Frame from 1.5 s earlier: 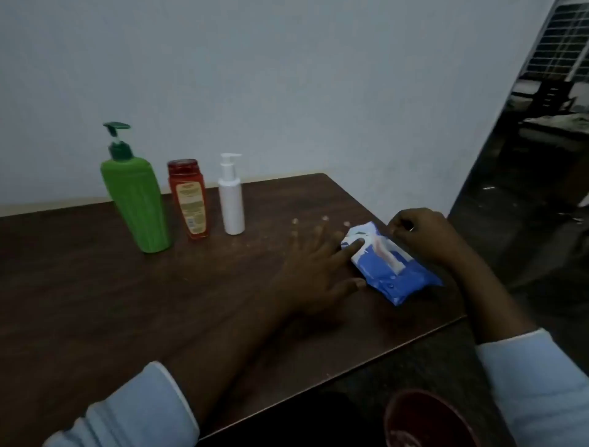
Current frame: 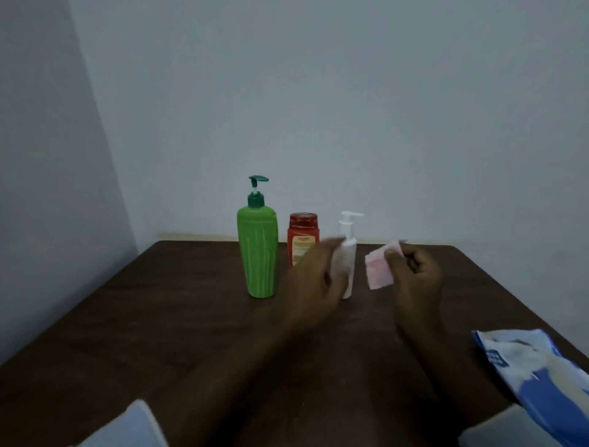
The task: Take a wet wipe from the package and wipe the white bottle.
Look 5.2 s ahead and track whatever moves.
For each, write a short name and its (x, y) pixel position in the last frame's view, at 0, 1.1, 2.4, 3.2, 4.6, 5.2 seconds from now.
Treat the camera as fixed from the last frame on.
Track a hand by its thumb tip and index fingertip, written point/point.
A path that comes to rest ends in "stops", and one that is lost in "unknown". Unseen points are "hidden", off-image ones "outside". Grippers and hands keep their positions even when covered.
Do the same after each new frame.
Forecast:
white pump bottle: (346, 260) (346, 260) (315, 329) (310, 333) (307, 336) (303, 334)
pink wet wipe: (382, 265) (369, 278) (322, 298) (336, 346) (320, 352) (339, 356)
left hand: (351, 268)/(348, 234) (353, 254)/(353, 267) (264, 323)/(271, 307) (260, 309)/(268, 300) (262, 306)/(266, 300) (258, 303)/(260, 300)
right hand: (392, 252)/(391, 248) (379, 268)/(373, 265) (331, 304)/(319, 290) (341, 344)/(331, 341) (320, 350)/(313, 338) (340, 359)/(329, 346)

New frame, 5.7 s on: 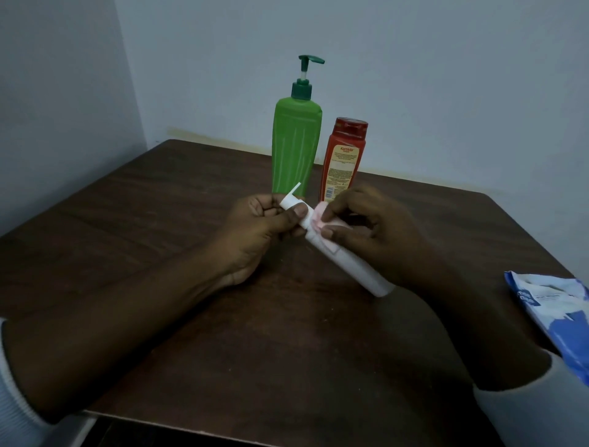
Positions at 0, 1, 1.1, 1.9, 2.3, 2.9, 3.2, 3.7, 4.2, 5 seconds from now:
white pump bottle: (341, 255) (332, 235) (332, 234) (334, 240) (342, 249) (345, 255) (337, 245) (345, 251) (339, 252) (340, 246)
pink wet wipe: (326, 227) (352, 239) (375, 259) (367, 260) (349, 242) (331, 227) (391, 277) (348, 239) (328, 229) (318, 224)
left hand: (301, 211)/(306, 206) (301, 200)/(299, 201) (299, 199)/(296, 200) (300, 205)/(302, 192) (304, 214)/(309, 196) (307, 222)/(314, 192) (299, 215)/(307, 186) (305, 218)/(311, 196) (305, 213)/(306, 204) (305, 212)/(307, 204)
right hand: (323, 230)/(323, 219) (354, 257)/(349, 249) (374, 268)/(370, 264) (362, 256)/(362, 252) (348, 240)/(342, 230) (330, 223)/(331, 216) (386, 272)/(384, 267) (348, 235)/(343, 226) (331, 237)/(328, 229) (327, 248)/(323, 239)

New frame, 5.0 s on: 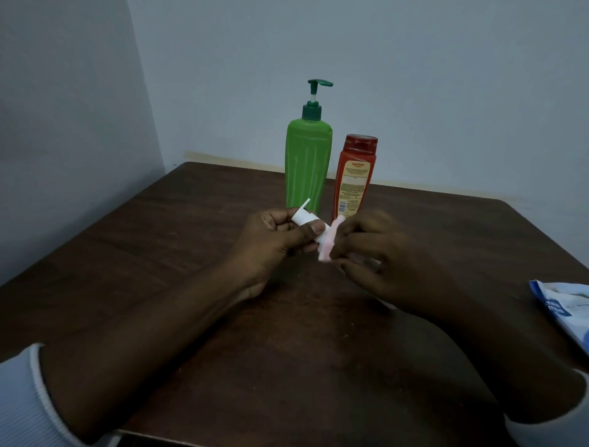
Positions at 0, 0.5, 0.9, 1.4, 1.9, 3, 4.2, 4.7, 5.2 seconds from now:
white pump bottle: (352, 261) (354, 265) (348, 257) (352, 261) (349, 260) (348, 260) (347, 250) (352, 254) (352, 257)
pink wet wipe: (329, 240) (331, 235) (402, 287) (347, 248) (340, 245) (388, 281) (366, 244) (352, 233) (353, 239)
left hand: (316, 228)/(318, 220) (317, 227)/(318, 219) (318, 222)/(318, 220) (318, 223)/(320, 222) (315, 223)/(314, 219) (313, 225)/(314, 219) (310, 229)/(314, 202) (317, 233)/(318, 205) (316, 233)/(317, 209)
right hand: (340, 263)/(335, 254) (341, 255)/(333, 245) (401, 290)/(398, 286) (349, 256)/(344, 251) (339, 245)/(333, 240) (382, 270)/(378, 267) (365, 240)/(362, 238) (358, 227)/(346, 222) (353, 228)/(343, 224)

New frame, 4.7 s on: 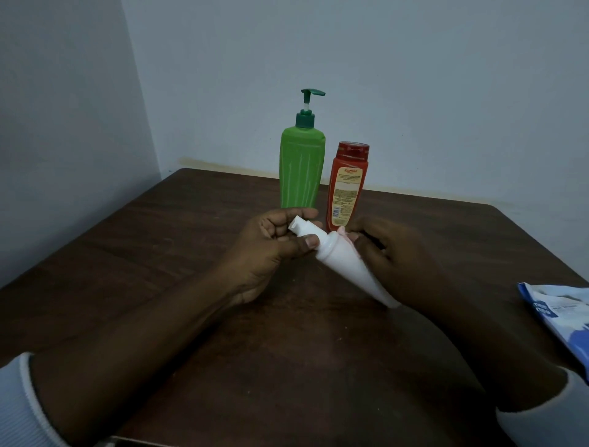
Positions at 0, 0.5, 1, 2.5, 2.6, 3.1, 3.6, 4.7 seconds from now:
pink wet wipe: (348, 241) (349, 247) (366, 259) (349, 254) (351, 252) (354, 243) (348, 256) (351, 257)
left hand: (313, 242)/(315, 214) (312, 242)/(313, 218) (306, 237)/(308, 217) (310, 246)/(314, 222) (309, 245)/(313, 223) (307, 238)/(312, 217) (308, 240)/(313, 220) (311, 235)/(313, 228)
right hand: (354, 235)/(342, 230) (349, 237)/(339, 233) (377, 264)/(364, 261) (364, 260)/(347, 257) (365, 250)/(347, 246) (361, 244)/(351, 239) (354, 256)/(346, 251) (357, 262)/(342, 253)

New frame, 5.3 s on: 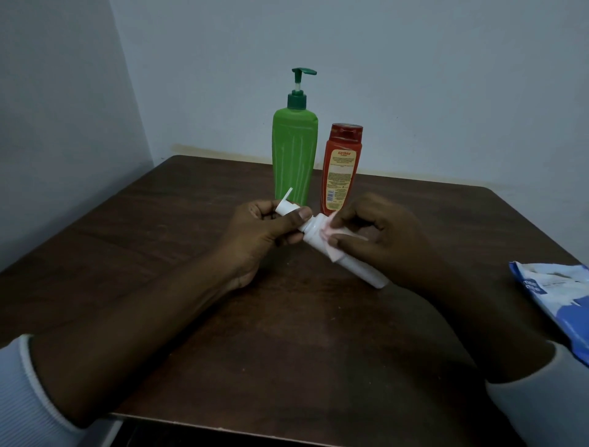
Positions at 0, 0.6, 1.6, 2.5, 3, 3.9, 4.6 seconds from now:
pink wet wipe: (333, 236) (377, 270) (327, 226) (324, 225) (321, 227) (338, 225) (352, 244)
left hand: (305, 216)/(307, 213) (302, 214)/(305, 202) (305, 225)/(304, 201) (306, 229)/(302, 206) (302, 231)/(299, 210) (312, 230)/(308, 210) (304, 225)/(302, 211)
right hand: (331, 239)/(332, 227) (371, 266)/(371, 252) (334, 241)/(328, 231) (337, 227)/(322, 215) (338, 232)/(322, 225) (353, 225)/(335, 213) (370, 253)/(351, 253)

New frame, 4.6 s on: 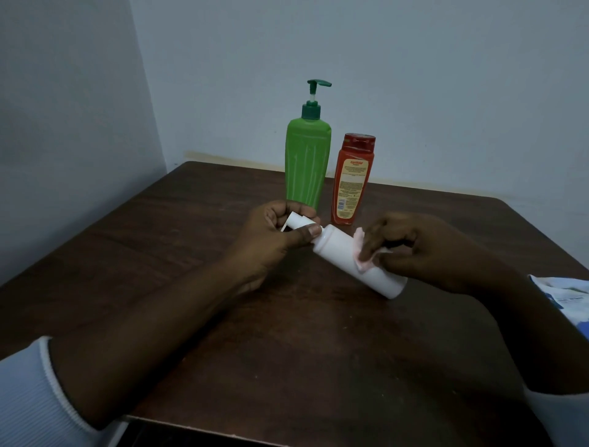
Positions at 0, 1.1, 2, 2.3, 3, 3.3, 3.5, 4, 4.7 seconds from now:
white pump bottle: (348, 255) (338, 252) (334, 249) (334, 251) (341, 260) (340, 261) (335, 263) (314, 244) (335, 259)
pink wet wipe: (362, 252) (365, 249) (387, 261) (365, 263) (342, 244) (343, 243) (332, 247) (323, 248) (324, 237)
left hand: (314, 231)/(313, 217) (304, 225)/(300, 220) (302, 222)/(299, 221) (304, 222)/(302, 221) (312, 225)/(309, 225) (310, 226)/(306, 226) (316, 229)/(312, 228) (313, 229)/(309, 228) (313, 228)/(311, 220)
right hand: (379, 260)/(361, 260) (373, 251)/(361, 248) (393, 260)/(382, 260) (372, 272)/(361, 265) (349, 253)/(341, 247) (348, 241)/(336, 233) (343, 266)/(333, 260) (333, 275)/(323, 265) (334, 245)/(325, 240)

